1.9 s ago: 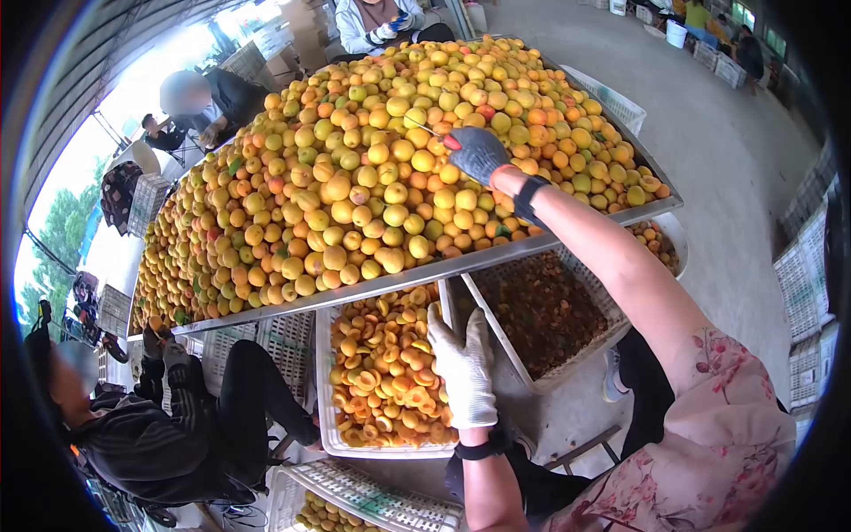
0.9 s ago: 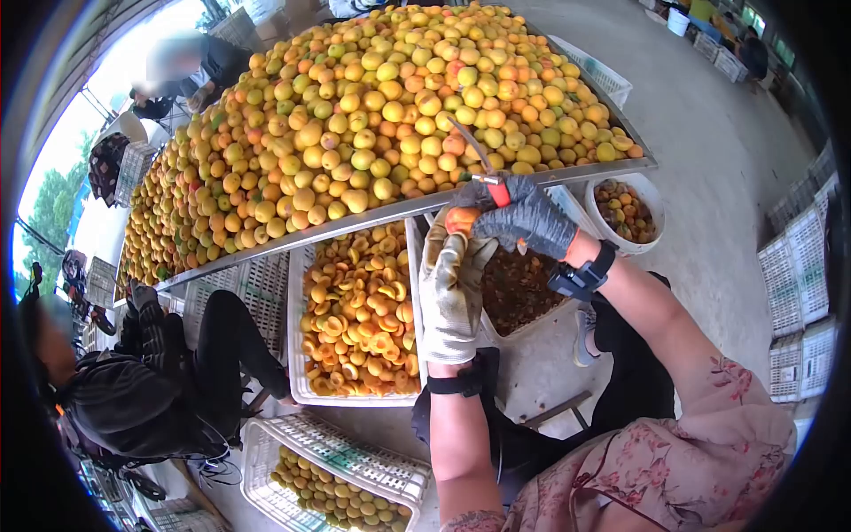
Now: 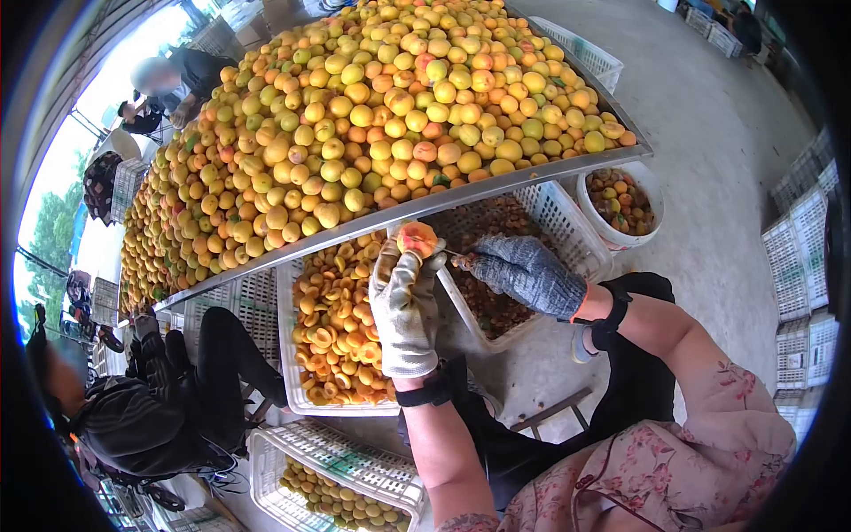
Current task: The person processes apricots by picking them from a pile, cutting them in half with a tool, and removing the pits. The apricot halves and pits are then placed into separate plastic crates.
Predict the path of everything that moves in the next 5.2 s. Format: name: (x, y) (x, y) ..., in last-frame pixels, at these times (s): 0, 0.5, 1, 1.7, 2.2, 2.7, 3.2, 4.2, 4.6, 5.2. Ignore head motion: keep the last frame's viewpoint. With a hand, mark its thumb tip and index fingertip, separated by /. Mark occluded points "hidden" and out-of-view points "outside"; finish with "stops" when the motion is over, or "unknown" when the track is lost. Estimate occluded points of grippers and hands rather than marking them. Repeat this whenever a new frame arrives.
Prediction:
red-handled curved knife: (456, 257) (439, 261) (435, 261) (446, 250) (443, 261) (487, 203) (465, 218) (462, 207) (503, 161) (519, 160)
red-blushed orange apricot: (416, 239) (406, 245) (410, 252) (421, 236) (406, 240) (490, 233) (477, 240) (455, 251) (437, 268) (481, 263)
left hand: (410, 252)/(409, 227) (396, 252)/(405, 229) (383, 254)/(409, 239) (408, 244)/(419, 231) (382, 247)/(407, 224) (495, 237)/(477, 216) (460, 245)/(465, 243) (441, 250)/(453, 236) (417, 251)/(441, 251) (451, 244)/(471, 237)
right hand: (474, 271)/(472, 260) (448, 269)/(446, 272) (446, 272)/(449, 269) (453, 261)/(449, 267) (450, 267)/(452, 271) (483, 211)/(474, 200) (463, 236)/(472, 220) (457, 220)/(446, 221) (490, 172)/(488, 190) (496, 167)/(494, 188)

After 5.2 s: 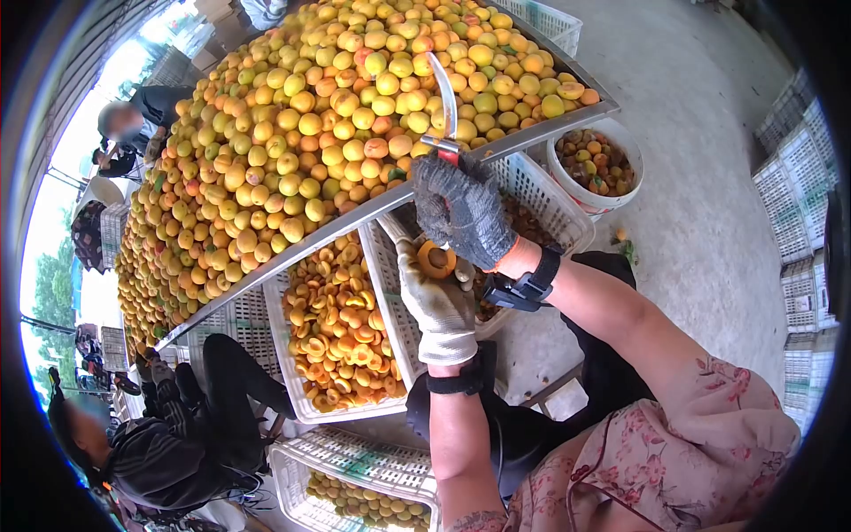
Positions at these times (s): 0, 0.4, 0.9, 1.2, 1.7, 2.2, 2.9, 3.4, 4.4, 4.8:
red-handled curved knife: (448, 146) (447, 151) (473, 140) (451, 142) (358, 148) (378, 202) (404, 249) (407, 246) (410, 238) (413, 238)
red-blushed orange apricot: (436, 258) (435, 259) (428, 245) (423, 237) hidden hidden hidden hidden hidden hidden
orange apricot: hidden hidden hidden hidden hidden (360, 229) (358, 243) (374, 240) (383, 236) (384, 236)
left hand: (401, 244)/(422, 233) (403, 242)/(423, 248) (422, 210)/(442, 210) (389, 221)/(418, 220) (315, 284)/(300, 286) (376, 247)/(353, 218) (357, 259)/(343, 226) (367, 247)/(370, 227) (361, 240)/(380, 226) (370, 236)/(386, 219)
right hand: (424, 160)/(426, 181) (426, 162)/(433, 187) (449, 148)/(458, 174) (427, 165)/(429, 166) (365, 152)/(370, 145) (382, 221)/(384, 229) (416, 262)/(412, 250) (418, 255)/(421, 263) (417, 246)/(428, 250) (417, 245)/(422, 259)

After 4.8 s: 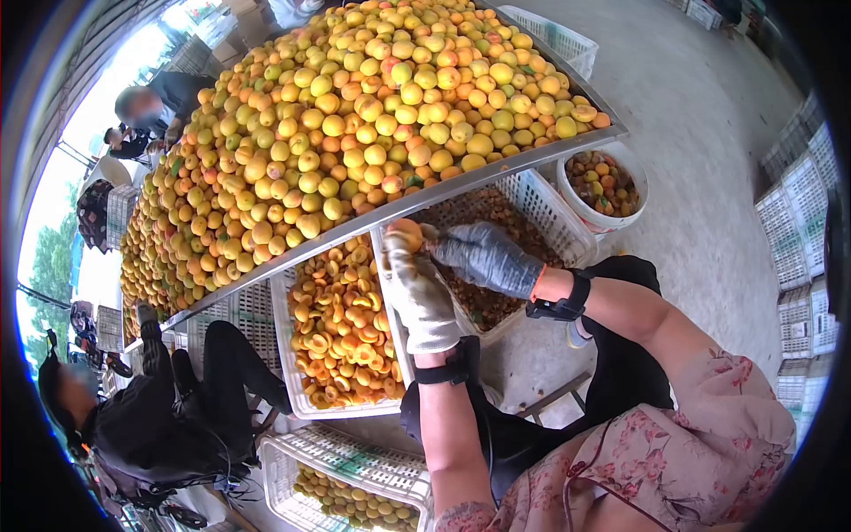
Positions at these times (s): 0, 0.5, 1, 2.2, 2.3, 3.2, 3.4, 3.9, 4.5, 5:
red-handled curved knife: (431, 241) (431, 255) (439, 241) (426, 237) (447, 182) (427, 199) (474, 152) (478, 153) (490, 162) (481, 140)
orange apricot: (404, 237) (390, 240) (406, 227) (435, 267) (425, 265) (421, 256) (439, 261) (457, 258) stops
left hand: (391, 236)/(407, 221) (367, 242)/(399, 225) (382, 229)/(404, 219) (412, 248)/(442, 247) (400, 249)/(438, 249) (401, 243)/(407, 241) (410, 244)/(427, 237) (417, 238)/(446, 227) (427, 228)/(440, 230) (401, 233)/(432, 212)
right hand: (435, 248)/(437, 261) (438, 261)/(443, 256) (448, 249)/(448, 251) (427, 242)/(436, 235) (444, 203)/(433, 208) (422, 212)/(419, 209) (458, 163)/(455, 178) (458, 171)/(451, 172) (477, 160)/(479, 186) (470, 163)/(468, 171)

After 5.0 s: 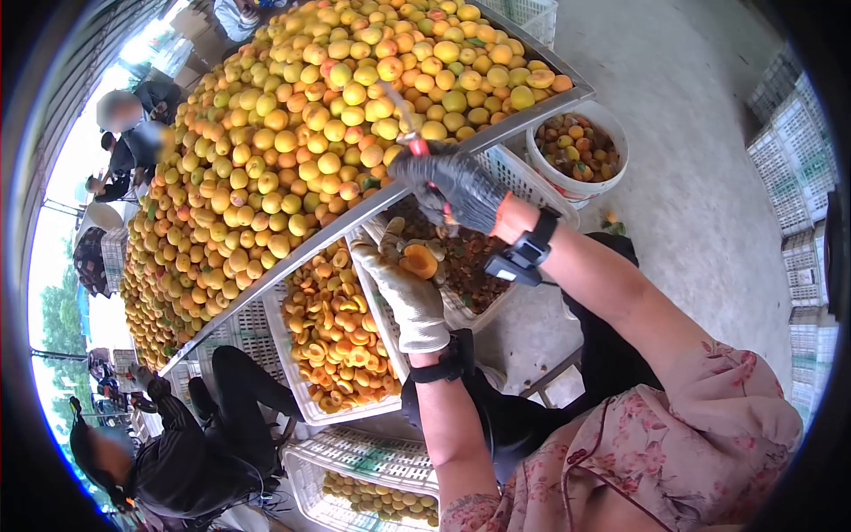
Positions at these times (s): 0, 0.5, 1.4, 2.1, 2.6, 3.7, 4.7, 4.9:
red-handled curved knife: (412, 138) (395, 262) (377, 68) (358, 217) (363, 252) (400, 257) (384, 258) (376, 275)
large yellow apricot: hidden hidden hidden (349, 246) (322, 277) (348, 258) (335, 257) (336, 265)
left hand: (349, 250)/(384, 217) (358, 253)/(392, 233) (343, 295)/(315, 286) (332, 259)/(336, 235) (320, 292)/(294, 264) (315, 271)/(335, 238) (330, 262)/(324, 236) (308, 283)/(344, 240)
right hand: (403, 166)/(404, 174) (408, 265)/(405, 252) (382, 70)/(385, 63) (355, 240)/(368, 234) (378, 266)/(373, 258) (421, 269)/(415, 255) (399, 268)/(394, 273) (383, 284)/(381, 274)

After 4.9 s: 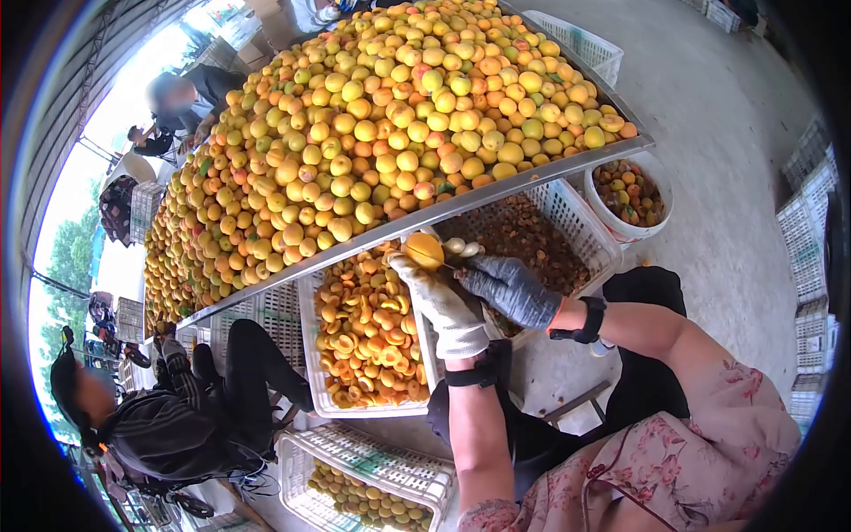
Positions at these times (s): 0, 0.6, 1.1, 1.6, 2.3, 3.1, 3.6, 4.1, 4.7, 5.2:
red-handled curved knife: (455, 270) (458, 264) (466, 247) (463, 255) (464, 280) (473, 203) (439, 239) (495, 176) (358, 233) (430, 182)
large yellow apricot: (423, 251) (431, 246) (440, 235) (435, 240) (410, 255) hidden hidden (464, 262) (384, 321) (405, 290)
left hand: (392, 262)/(432, 230) (404, 249)/(431, 227) (416, 251)/(427, 231) (418, 243)/(427, 229) (378, 262)/(411, 240) (462, 240)/(442, 229) (439, 248)/(454, 233) (436, 249)/(480, 250) (351, 330)/(391, 312) (368, 295)/(391, 262)
right hand: (463, 279)/(458, 270) (465, 270)/(462, 267) (475, 253)/(467, 260) (471, 264)/(468, 260) (472, 286)/(474, 276) (462, 219)/(465, 214) (439, 250)/(446, 239) (491, 205)/(480, 197) (353, 244)/(366, 242) (420, 193)/(426, 222)

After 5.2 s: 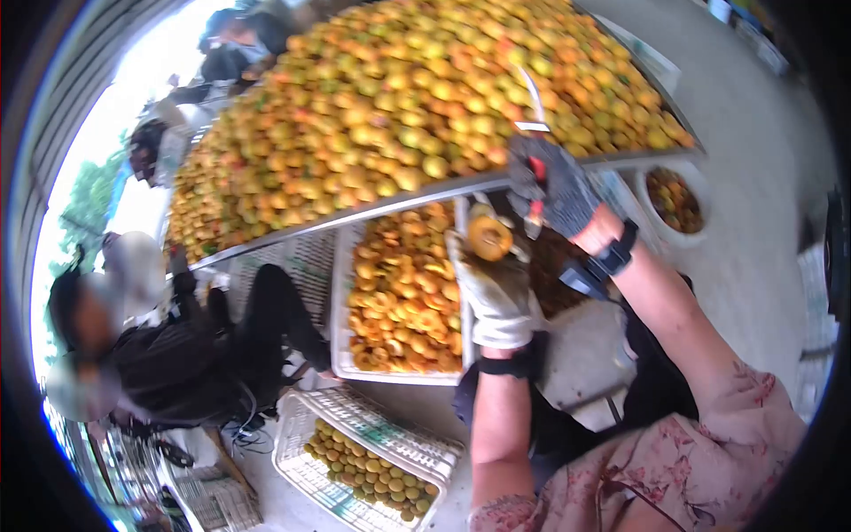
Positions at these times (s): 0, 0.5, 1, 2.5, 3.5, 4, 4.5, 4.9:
red-handled curved knife: (536, 134) (606, 127) (581, 156) (577, 154) (603, 134) (589, 162) (580, 160) (552, 82)
large yellow apricot: (488, 238) (553, 224) (542, 223) (550, 226) (552, 222) (507, 223) (461, 224) hidden
left hand: (450, 237)/(477, 208) (518, 208)/(538, 195) (513, 210)/(521, 190) (526, 204)/(535, 182) (523, 200)/(543, 193) (547, 185)/(554, 175) (433, 214)/(450, 197) (443, 226)/(448, 217)
right hand: (524, 142)/(525, 171) (584, 129)/(574, 141) (555, 166)/(552, 155) (550, 162)/(546, 151) (581, 132)/(588, 158) (566, 174)/(563, 177) (573, 181)/(576, 174) (556, 94)/(564, 90)

